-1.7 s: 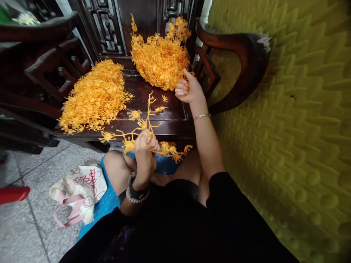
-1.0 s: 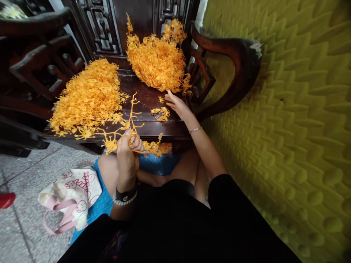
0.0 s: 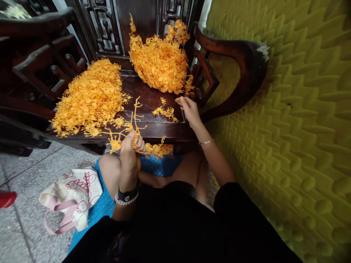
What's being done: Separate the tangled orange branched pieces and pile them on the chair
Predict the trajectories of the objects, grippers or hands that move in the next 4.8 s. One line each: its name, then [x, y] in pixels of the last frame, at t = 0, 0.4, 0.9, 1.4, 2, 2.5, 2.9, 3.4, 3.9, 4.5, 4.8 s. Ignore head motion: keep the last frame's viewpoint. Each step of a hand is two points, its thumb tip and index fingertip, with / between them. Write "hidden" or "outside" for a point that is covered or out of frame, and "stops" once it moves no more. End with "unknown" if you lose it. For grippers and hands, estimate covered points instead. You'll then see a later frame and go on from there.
orange branched plastic sprig: [132, 134] [153, 134] [154, 130] [156, 138] [140, 132] [146, 130] [146, 138] [140, 134] [143, 132] [153, 127] [151, 127]
left hand: [136, 129]/[134, 145] [159, 132]/[157, 143] [158, 132]/[158, 139] [154, 135]/[154, 148] [141, 128]/[149, 134] [136, 132]/[143, 131] [144, 132]/[146, 129] [145, 136]/[140, 149] [138, 132]/[143, 140] [161, 127]/[160, 134] [151, 120]/[155, 124]
right hand: [180, 96]/[176, 101] [147, 118]/[148, 123] [159, 110]/[164, 113] [166, 84]/[174, 85] [161, 105]/[156, 107] [162, 96]/[164, 110] [145, 141]/[161, 145] [162, 119]/[165, 119] [155, 122]/[157, 123] [153, 115]/[149, 124] unknown

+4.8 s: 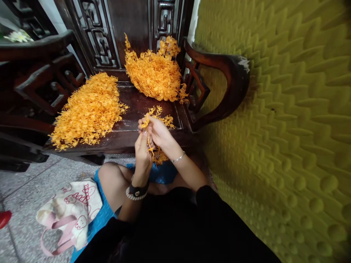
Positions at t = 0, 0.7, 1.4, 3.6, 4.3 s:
orange branched plastic sprig: [148, 136] [150, 134] [128, 139] [136, 163] [151, 163]
left hand: [147, 129]/[151, 133] [151, 133]/[150, 144] [134, 140]/[133, 153] unknown

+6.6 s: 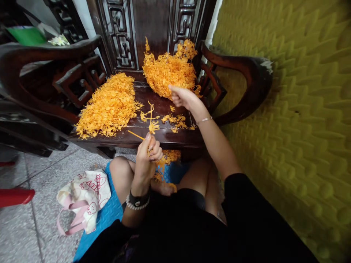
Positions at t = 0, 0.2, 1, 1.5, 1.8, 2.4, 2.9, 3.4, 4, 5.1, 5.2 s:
orange branched plastic sprig: [152, 140] [155, 140] [158, 141] [155, 145] [158, 148] [157, 142] [156, 140] [160, 144] [158, 148] [146, 141] [148, 140]
left hand: [152, 133]/[151, 150] [158, 134]/[157, 150] [160, 137]/[157, 151] [160, 140]/[156, 152] [162, 141]/[159, 154] [160, 131]/[159, 147] [160, 139]/[157, 156] [166, 142]/[161, 156] [157, 135]/[155, 149] [137, 132]/[140, 128] [135, 132]/[142, 124]
right hand: [172, 86]/[177, 94] [184, 111]/[185, 112] [160, 121]/[155, 124] [145, 135]/[146, 125] [150, 119]/[159, 126] [154, 89]/[164, 100] [177, 91]/[180, 103] [165, 110]/[159, 124] [147, 111]/[158, 111] [187, 146]/[181, 161] [169, 169]/[160, 177]

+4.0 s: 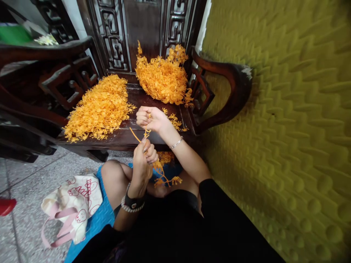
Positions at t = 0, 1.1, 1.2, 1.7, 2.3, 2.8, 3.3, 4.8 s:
orange branched plastic sprig: [149, 149] [136, 143] [138, 141] [140, 147] [136, 150] [149, 168] [172, 199] [181, 195]
left hand: [148, 136]/[146, 150] [128, 133]/[130, 130] [125, 134]/[132, 126] [119, 146]/[140, 136] [119, 142]/[124, 159] [111, 148]/[121, 173] [70, 127]/[99, 137] [167, 202]/[160, 210]
right hand: [138, 112]/[149, 112] [176, 147]/[171, 162] [159, 170]/[150, 178] [153, 140]/[146, 149] [152, 147]/[149, 159] [163, 176]/[162, 195] [188, 192]/[182, 207] [209, 176]/[205, 179]

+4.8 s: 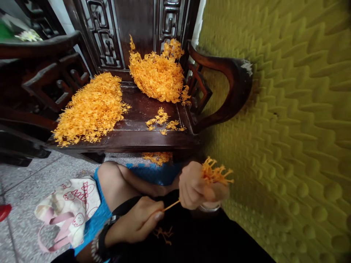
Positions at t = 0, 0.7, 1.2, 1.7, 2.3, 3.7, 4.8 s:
orange branched plastic sprig: [177, 202] [166, 212] [167, 217] [162, 216] [155, 178] [160, 179] [136, 156]
left hand: [162, 209]/[156, 217] [143, 223]/[136, 235] [143, 230]/[136, 241] [142, 226]/[135, 241] [159, 170]/[153, 187] [158, 182]/[155, 203] [137, 154]/[145, 144]
right hand: [205, 186]/[202, 185] [222, 203]/[207, 204] unknown

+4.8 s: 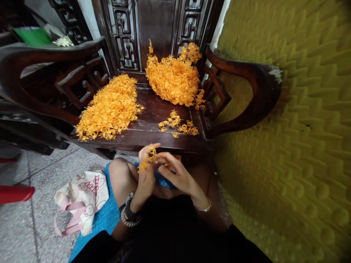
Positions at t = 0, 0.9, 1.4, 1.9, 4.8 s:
orange branched plastic sprig: [149, 158] [149, 172] [160, 166] [176, 205] hidden
left hand: [151, 156]/[158, 147] [136, 143]/[137, 161] [147, 145]/[158, 161] unknown
right hand: [159, 164]/[156, 157] [153, 173]/[156, 190] [161, 167]/[162, 184] [181, 201]/[187, 220] [163, 175]/[159, 166]

